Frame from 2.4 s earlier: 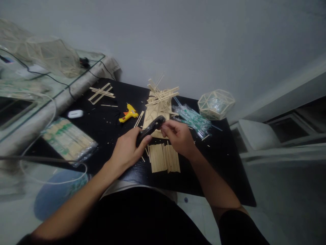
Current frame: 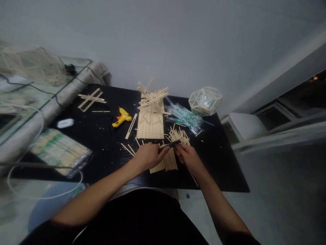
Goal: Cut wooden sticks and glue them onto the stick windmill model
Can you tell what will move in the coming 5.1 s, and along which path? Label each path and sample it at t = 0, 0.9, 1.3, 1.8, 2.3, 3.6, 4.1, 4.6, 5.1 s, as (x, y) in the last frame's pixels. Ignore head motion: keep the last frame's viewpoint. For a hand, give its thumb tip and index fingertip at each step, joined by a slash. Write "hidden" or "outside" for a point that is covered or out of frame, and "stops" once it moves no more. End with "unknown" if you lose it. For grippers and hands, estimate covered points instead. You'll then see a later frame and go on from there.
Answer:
black cutting pliers: (167, 146) (159, 149) (160, 150) (166, 149) (167, 142) (82, 136) (93, 135) (123, 133) (132, 140)
long wooden stick: (190, 171) (180, 178) (180, 178) (183, 176) (182, 169) (112, 152) (115, 149) (127, 153) (134, 157)
short wooden stick: hidden hidden hidden hidden (127, 150) (127, 150) (127, 150) (135, 154) (141, 154)
left hand: (170, 147)/(157, 156) (157, 154)/(147, 152) (158, 155)/(148, 153) (165, 154)/(154, 151) (166, 143)/(157, 158) (104, 142)/(100, 149) (111, 142)/(107, 147) (131, 141)/(127, 141) (139, 147)/(137, 146)
right hand: (174, 144)/(174, 151) (167, 147)/(168, 156) (167, 148)/(168, 157) (174, 147)/(173, 155) (175, 146)/(170, 149) (142, 158)/(136, 155) (142, 156)/(139, 153) (136, 155)/(133, 154) (138, 157)/(136, 157)

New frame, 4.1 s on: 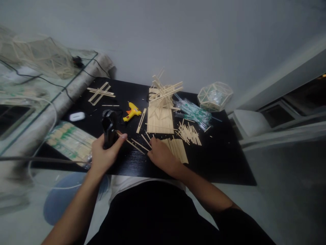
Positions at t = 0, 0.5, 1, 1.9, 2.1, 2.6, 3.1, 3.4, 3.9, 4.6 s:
black cutting pliers: (110, 128) (138, 126) (147, 133) (145, 138) (144, 141) (143, 143) (142, 143) (143, 143) (132, 146) (140, 150)
long wooden stick: (130, 142) (142, 146) (149, 150) hidden hidden hidden hidden hidden (146, 148) (145, 146)
short wooden stick: (140, 145) (148, 147) (153, 148) hidden hidden hidden hidden hidden hidden hidden
left hand: (126, 135)/(122, 140) (146, 134)/(142, 134) (155, 140)/(152, 140) (152, 147)/(151, 145) (153, 148)/(151, 146) (152, 149)/(151, 146) (152, 147)/(150, 146) (153, 148)/(150, 147) (129, 152)/(126, 145) (131, 157)/(134, 144)
right hand: (153, 150)/(150, 146) (149, 149)/(146, 148) (151, 151)/(149, 151) (150, 151)/(148, 151) (151, 151)/(148, 152) (150, 150)/(150, 154) (150, 149)/(149, 153) (151, 150)/(148, 152) (149, 152)/(145, 152) (150, 152)/(144, 153)

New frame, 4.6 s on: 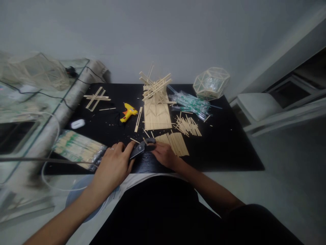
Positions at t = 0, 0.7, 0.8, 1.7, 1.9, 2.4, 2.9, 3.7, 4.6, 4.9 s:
black cutting pliers: (140, 148) (137, 147) (131, 144) (133, 146) (139, 146) (149, 143) (154, 146) (158, 152) (136, 138) (136, 137)
long wooden stick: (143, 144) (142, 143) (142, 143) (142, 143) (146, 141) (153, 140) (159, 142) (170, 154) (190, 134) (196, 132)
short wooden stick: hidden hidden (147, 148) (146, 139) (136, 143) stops
left hand: (131, 156)/(133, 143) (121, 154)/(127, 147) (120, 154)/(123, 144) (134, 152)/(131, 155) (139, 149)/(137, 157) (148, 147)/(147, 149) (151, 150)/(146, 156) (160, 154)/(151, 156) (134, 139)/(135, 155) (134, 139)/(135, 154)
right hand: (150, 149)/(144, 150) (147, 149)/(148, 151) (147, 147)/(147, 148) (145, 136)/(145, 143) (148, 144)/(148, 147) (156, 141)/(158, 149) (161, 145)/(162, 152) (160, 145)/(162, 148) (187, 126)/(190, 123) (188, 129)/(191, 125)

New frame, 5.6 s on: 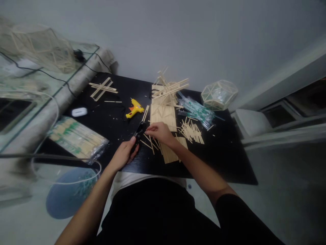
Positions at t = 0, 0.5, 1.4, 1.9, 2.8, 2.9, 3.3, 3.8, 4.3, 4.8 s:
black cutting pliers: (139, 133) (138, 134) (145, 136) (160, 141) (161, 142) stops
long wooden stick: hidden hidden (183, 153) (186, 165) hidden hidden hidden hidden hidden hidden
left hand: (135, 136)/(136, 152) (135, 136)/(136, 152) (144, 142)/(140, 153) (160, 147)/(155, 147) (160, 149)/(155, 149) (159, 148)/(153, 150) (158, 147)/(150, 151) (159, 147)/(151, 150) (158, 150)/(153, 150) (160, 149)/(153, 153)
right hand: (142, 133)/(146, 132) (170, 126)/(167, 124) (172, 140)/(175, 136) (169, 141)/(169, 139) (170, 140)/(170, 147) (170, 140)/(169, 147) (169, 141)/(167, 144) (171, 143)/(168, 150) stops

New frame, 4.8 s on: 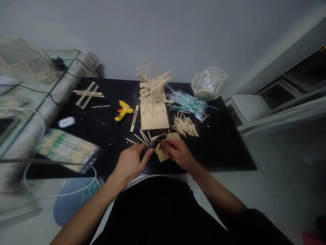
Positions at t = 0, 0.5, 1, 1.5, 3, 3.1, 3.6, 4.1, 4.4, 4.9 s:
black cutting pliers: (154, 143) (151, 140) (144, 141) (149, 145) (147, 145) (147, 146) (147, 146) (143, 142) (131, 146) (74, 137)
long wooden stick: hidden (175, 159) (173, 161) (175, 166) (173, 164) (173, 164) (173, 164) (168, 159) (151, 145) (118, 147)
left hand: (151, 148)/(146, 154) (150, 143)/(143, 157) (144, 146)/(140, 152) (149, 150)/(139, 148) (148, 152)/(140, 148) (147, 152)/(140, 150) (148, 152)/(140, 148) (143, 147)/(143, 164) (143, 154)/(140, 160) (105, 140)/(105, 143)
right hand: (160, 142)/(159, 150) (162, 141)/(159, 147) (160, 141)/(156, 140) (157, 142)/(156, 144) (155, 143)/(155, 146) (155, 143)/(155, 146) (155, 144)/(155, 146) (154, 144)/(150, 142) (157, 133)/(160, 134) (147, 142)/(148, 141)

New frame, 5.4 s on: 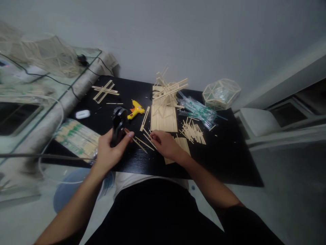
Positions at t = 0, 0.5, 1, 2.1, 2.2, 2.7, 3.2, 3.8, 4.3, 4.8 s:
black cutting pliers: (119, 125) (144, 130) (142, 142) (141, 143) (141, 143) (133, 142) (141, 147) (141, 147) (128, 140) (133, 145)
short wooden stick: (145, 144) (151, 144) hidden hidden hidden (147, 145) hidden hidden (146, 146) (148, 136)
long wooden stick: (135, 141) (147, 145) hidden hidden hidden (145, 144) hidden hidden (139, 140) (143, 143)
left hand: (133, 133)/(129, 138) (151, 136)/(149, 136) (152, 147)/(150, 146) (152, 147)/(150, 146) (152, 147)/(150, 146) (132, 148)/(129, 143) (134, 154)/(133, 144) (127, 155)/(130, 151) (121, 147)/(123, 141) (133, 147)/(129, 157)
right hand: (152, 141)/(149, 140) (150, 146)/(149, 147) (149, 151)/(148, 152) (150, 149)/(148, 152) (150, 149)/(148, 152) (148, 150)/(145, 150) (150, 150)/(145, 149) (149, 150)/(147, 155) (152, 146)/(151, 146) (150, 138)/(150, 140)

